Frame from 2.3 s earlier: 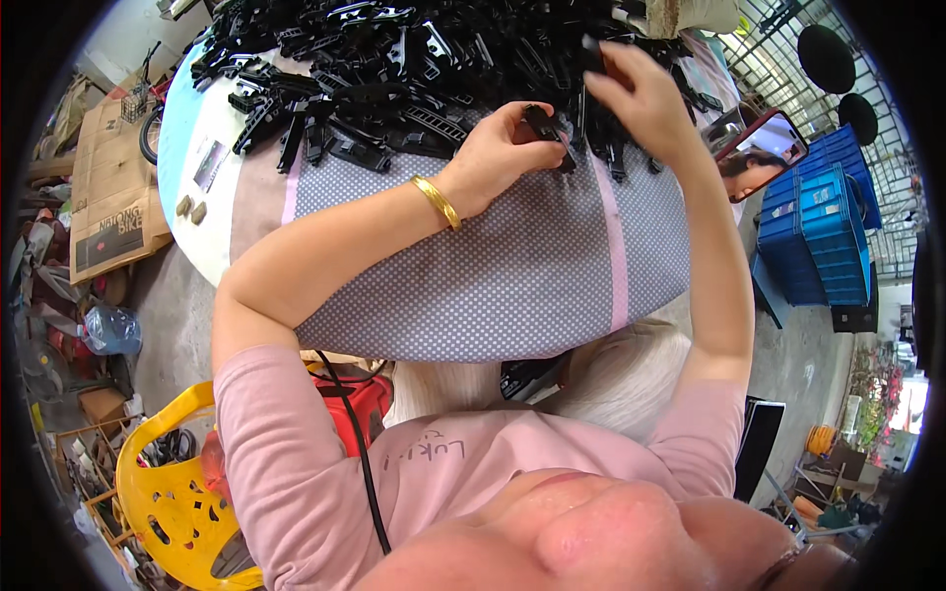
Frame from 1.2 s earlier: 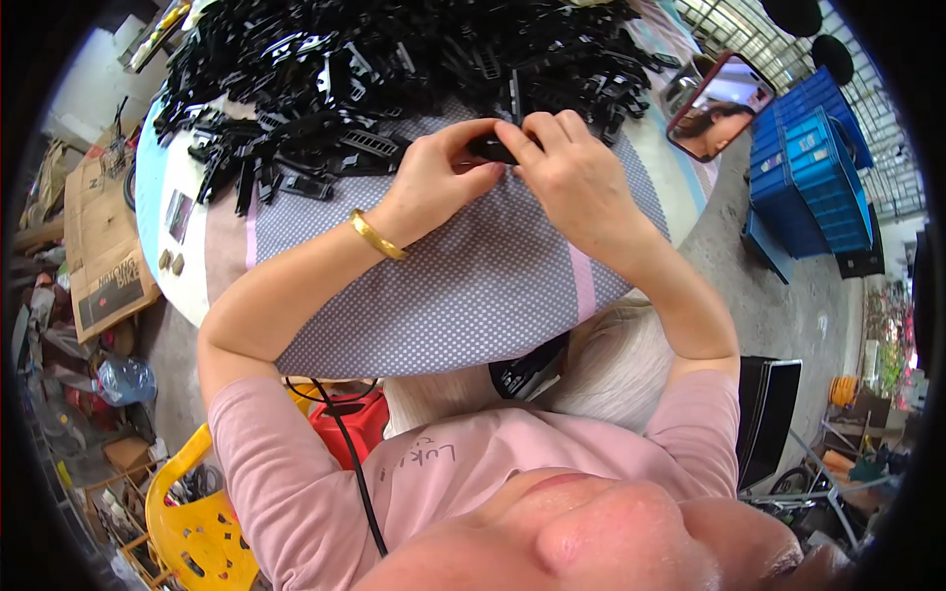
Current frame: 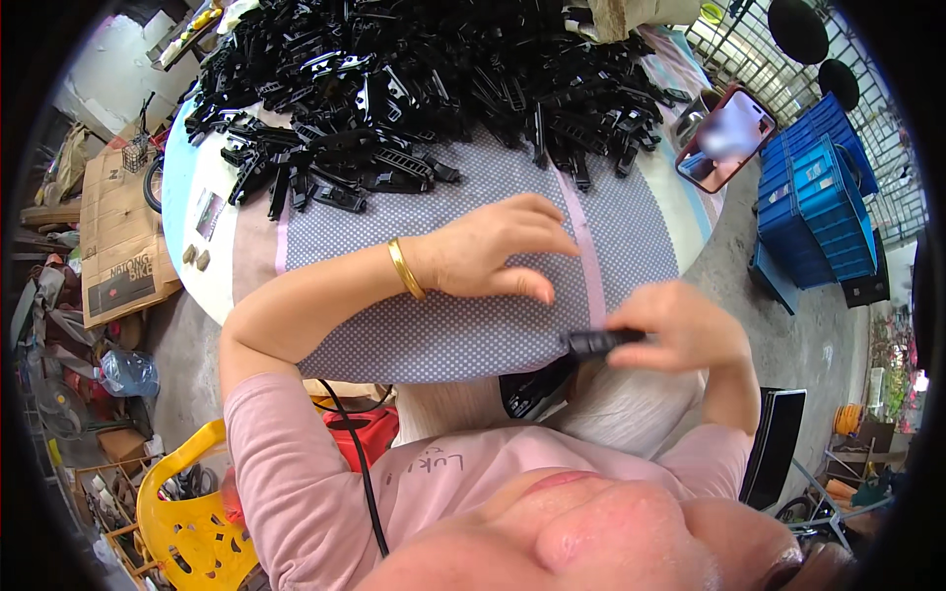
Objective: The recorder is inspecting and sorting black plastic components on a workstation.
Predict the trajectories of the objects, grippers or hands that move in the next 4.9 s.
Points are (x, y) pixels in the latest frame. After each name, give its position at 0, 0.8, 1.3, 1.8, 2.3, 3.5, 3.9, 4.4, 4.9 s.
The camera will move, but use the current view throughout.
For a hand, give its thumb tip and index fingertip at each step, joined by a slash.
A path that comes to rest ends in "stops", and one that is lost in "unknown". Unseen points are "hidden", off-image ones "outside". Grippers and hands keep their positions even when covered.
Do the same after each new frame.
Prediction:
handful of black plastic parts: hidden (552, 14) (551, 34) (510, 83) (540, 174) hidden hidden hidden hidden
black plastic clip base: hidden hidden hidden hidden hidden (567, 178) (562, 178) (546, 218) (575, 230)
black plastic clip cover: hidden hidden hidden hidden hidden (563, 244) (594, 233) (580, 229) (582, 250)
left hand: (541, 307)/(569, 255) (561, 42)/outside (557, 50)/(541, 18) (529, 82)/(517, 60) (548, 202)/(547, 155) (546, 189)/(555, 173) (543, 186)/(554, 173) (546, 175)/(567, 205) (552, 258)/(576, 207)
right hand: (611, 344)/(603, 314) (610, 251)/(608, 243) (612, 252)/(610, 242) (611, 242)/(607, 233) (583, 151)/(588, 128) (578, 218)/(586, 181) (594, 250)/(594, 223) (594, 225)/(583, 206) (583, 265)/(594, 195)

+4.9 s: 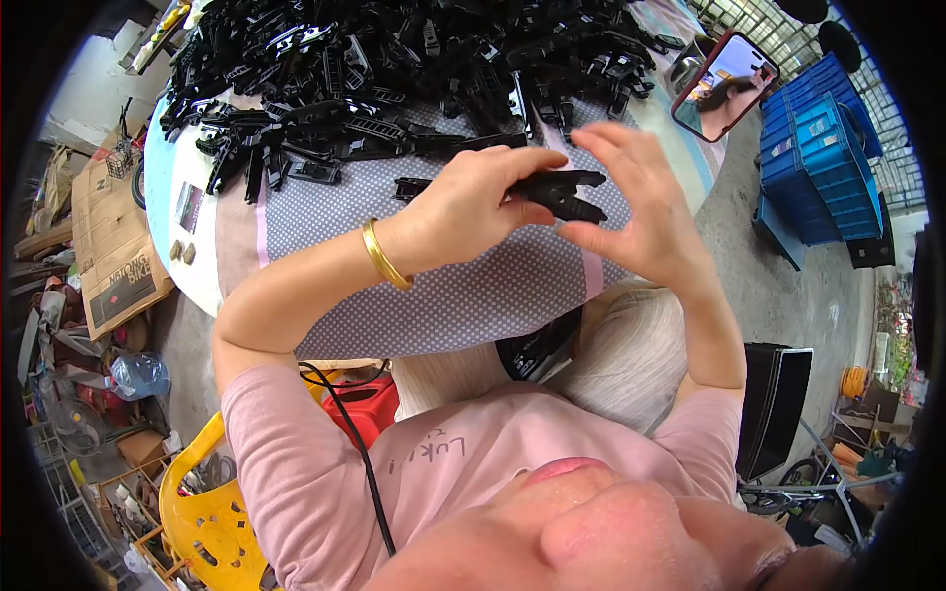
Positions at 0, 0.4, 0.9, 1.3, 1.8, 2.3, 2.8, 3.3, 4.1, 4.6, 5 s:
black plastic clip base: (559, 183) (556, 203) (562, 208) (572, 222) (595, 318) hidden hidden hidden hidden hidden hidden
black plastic clip cover: (568, 204) (565, 220) (569, 214) (574, 226) (597, 319) hidden hidden hidden hidden hidden hidden
black plastic clip cover: hidden hidden hidden hidden hidden (507, 167) (543, 177) (542, 205) (575, 168) (565, 162) (559, 188)
black plastic clip base: hidden hidden hidden hidden hidden hidden hidden hidden (489, 113) (515, 139) (519, 190)
left hand: (536, 214)/(558, 158) (536, 227)/(570, 183) (547, 232)/(572, 193) (555, 252)/(583, 187) (548, 287)/(579, 181) (407, 208)/(386, 120) (443, 163)/(414, 105) (407, 151)/(401, 131) (524, 155)/(508, 107) (529, 185)/(524, 123) (515, 214)/(542, 171)
right hand: (570, 220)/(576, 144) (568, 238)/(575, 190) (575, 233)/(579, 198) (581, 257)/(585, 210) (613, 333)/(601, 298) (539, 215)/(531, 171) (549, 195)/(547, 164) (551, 216)/(526, 172) (571, 179)/(548, 124) (559, 178)/(536, 138) (566, 200)/(542, 171)

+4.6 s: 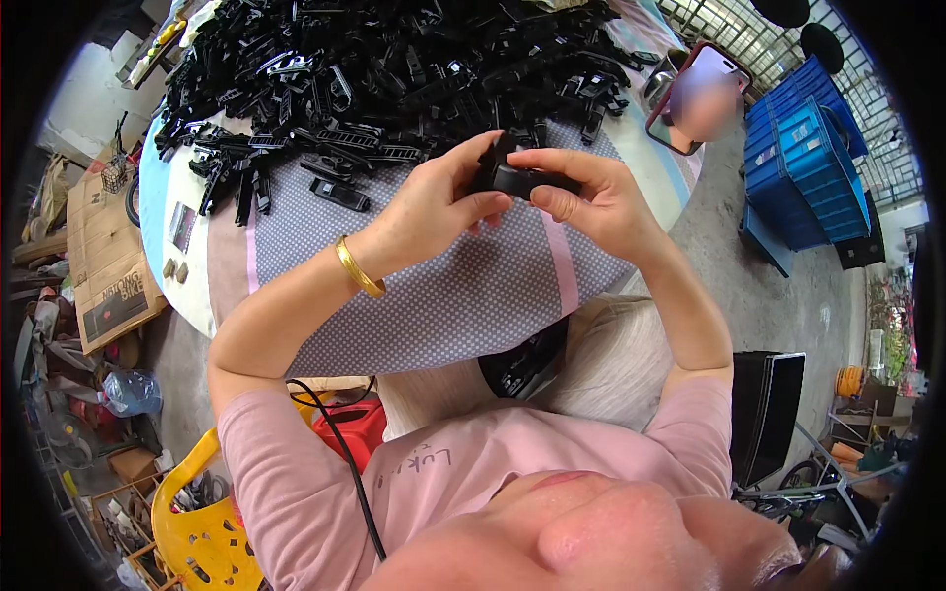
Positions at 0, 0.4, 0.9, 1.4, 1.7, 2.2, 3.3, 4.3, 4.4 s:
black plastic clip cover: (535, 183) (532, 208) (527, 186) (511, 202) (513, 215) (527, 229) hidden hidden hidden
black plastic clip base: (489, 163) (494, 212) (493, 183) (489, 196) (506, 200) (523, 228) hidden hidden hidden
black plastic clip base: hidden hidden hidden hidden hidden hidden (420, 120) (476, 156) (474, 156)
black plastic clip cover: hidden hidden hidden hidden hidden hidden (492, 172) (511, 171) (509, 172)
left hand: (503, 206)/(498, 147) (491, 235)/(517, 192) (464, 210)/(508, 176) (505, 224)/(511, 180) (492, 233)/(506, 188) (513, 253)/(517, 211) (423, 135)/(419, 111) (487, 177)/(486, 140) (486, 178)/(486, 140)
right hand: (531, 199)/(507, 161) (539, 220)/(516, 192) (536, 203)/(522, 164) (525, 223)/(509, 171) (519, 237)/(517, 178) (547, 248)/(543, 211) (521, 191)/(488, 162) (516, 185)/(506, 149) (516, 186)/(504, 151)

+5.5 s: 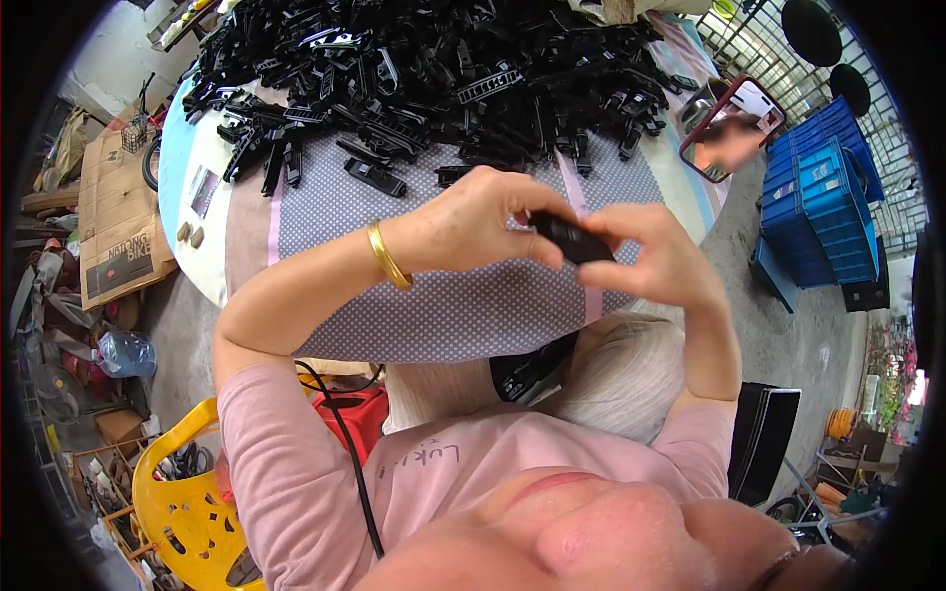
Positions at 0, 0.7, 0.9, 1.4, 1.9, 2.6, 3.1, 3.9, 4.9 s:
black plastic clip base: hidden (470, 85) (475, 73) (516, 129) (525, 164) (546, 182) (595, 296) hidden hidden
black plastic clip cover: hidden (505, 140) (508, 141) (590, 136) (559, 171) (553, 190) (601, 297) hidden hidden
black plastic clip base: hidden hidden hidden hidden hidden hidden hidden (448, 71) (518, 175)
black plastic clip cover: hidden hidden hidden hidden hidden hidden (496, 163) (505, 169) (549, 182)
left hand: (546, 257)/(559, 211) (467, 97)/(475, 68) (460, 83)/(463, 55) (492, 123)/(517, 121) (534, 175)/(537, 159) (526, 204)/(547, 166) (550, 276)/(566, 218) (452, 87)/(448, 62) (529, 144)/(536, 170)
right hand: (587, 278)/(581, 234) (540, 177)/(530, 151) (529, 162)/(510, 127) (582, 156)/(584, 112) (560, 190)/(549, 157) (555, 210)/(558, 164) (622, 322)/(605, 280) (530, 191)/(513, 149) (546, 206)/(539, 166)

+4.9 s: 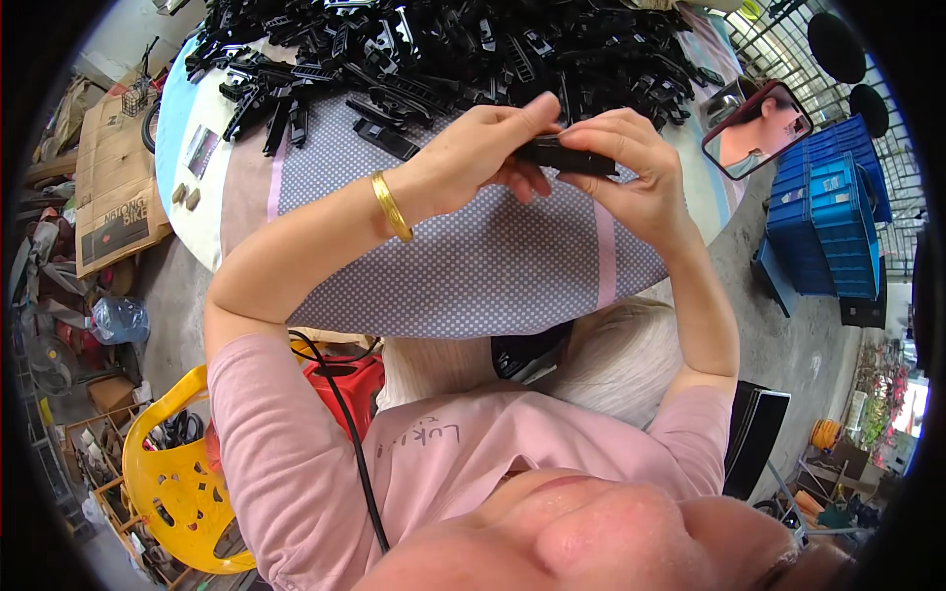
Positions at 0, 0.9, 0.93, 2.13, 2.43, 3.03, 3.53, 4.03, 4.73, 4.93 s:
black plastic clip base: (541, 149) (574, 167) (576, 169) hidden hidden hidden hidden hidden hidden hidden
black plastic clip cover: (576, 160) (585, 175) (588, 177) hidden hidden hidden hidden hidden hidden hidden
black plastic clip cover: hidden hidden hidden (532, 167) (600, 174) (572, 157) (574, 133) (573, 149) (592, 176) (594, 170)
black plastic clip base: hidden hidden hidden hidden hidden (532, 132) (552, 118) (557, 133) (582, 172) (585, 166)
left hand: (556, 118)/(559, 146) (557, 189)/(588, 145) (559, 193)/(590, 149) (468, 133)/(493, 87) (478, 152)/(474, 128) (556, 182)/(544, 110) (555, 151)/(553, 97) (555, 154)/(557, 116) (560, 194)/(574, 150) (562, 193)/(581, 145)
right hand: (567, 184)/(565, 142) (584, 198)/(592, 154) (587, 201)/(592, 156) (538, 182)/(524, 138) (602, 189)/(592, 140) (571, 185)/(565, 136) (577, 155)/(582, 115) (560, 182)/(572, 121) (598, 206)/(601, 160) (595, 200)/(599, 157)

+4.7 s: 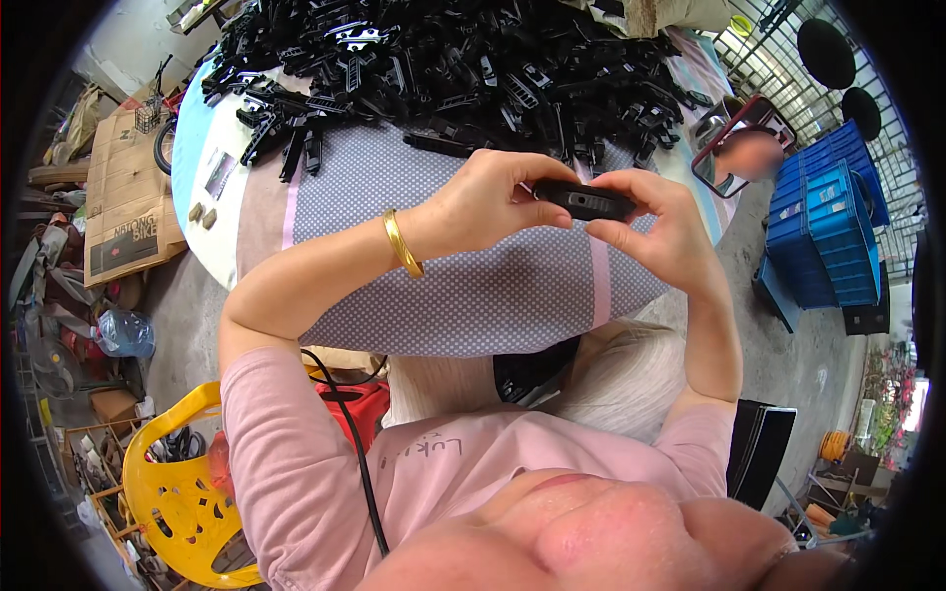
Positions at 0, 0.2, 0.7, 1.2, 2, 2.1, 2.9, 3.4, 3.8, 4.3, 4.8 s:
black plastic clip cover: (585, 201) (587, 195) (584, 207) (620, 349) hidden hidden hidden hidden hidden hidden hidden
black plastic clip base: (576, 198) (579, 192) (576, 204) (615, 351) hidden hidden hidden hidden hidden hidden hidden
black plastic clip base: hidden hidden hidden (456, 95) (520, 101) (520, 108) (532, 142) (565, 170) (564, 178) (564, 186) (570, 201)
black plastic clip cover: hidden hidden hidden hidden (515, 30) (519, 25) (553, 154) (578, 184) (576, 183) (576, 191) (580, 204)
left hand: (557, 220)/(569, 178) (558, 219)/(576, 173) (558, 232)/(574, 188) (464, 114)/(459, 89) (517, 111)/(527, 87) (519, 117)/(529, 96) (543, 166)/(543, 130) (552, 189)/(563, 153) (549, 195)/(561, 158) (555, 211)/(565, 166) (553, 232)/(569, 186)
right hand: (592, 229)/(594, 186) (589, 224)/(592, 183) (589, 232)/(595, 193) (634, 360)/(625, 334) (522, 41)/(516, 20) (520, 40)/(522, 15) (555, 173)/(549, 129) (567, 215)/(577, 166) (572, 206)/(581, 167) (577, 221)/(580, 179) (584, 224)/(588, 190)

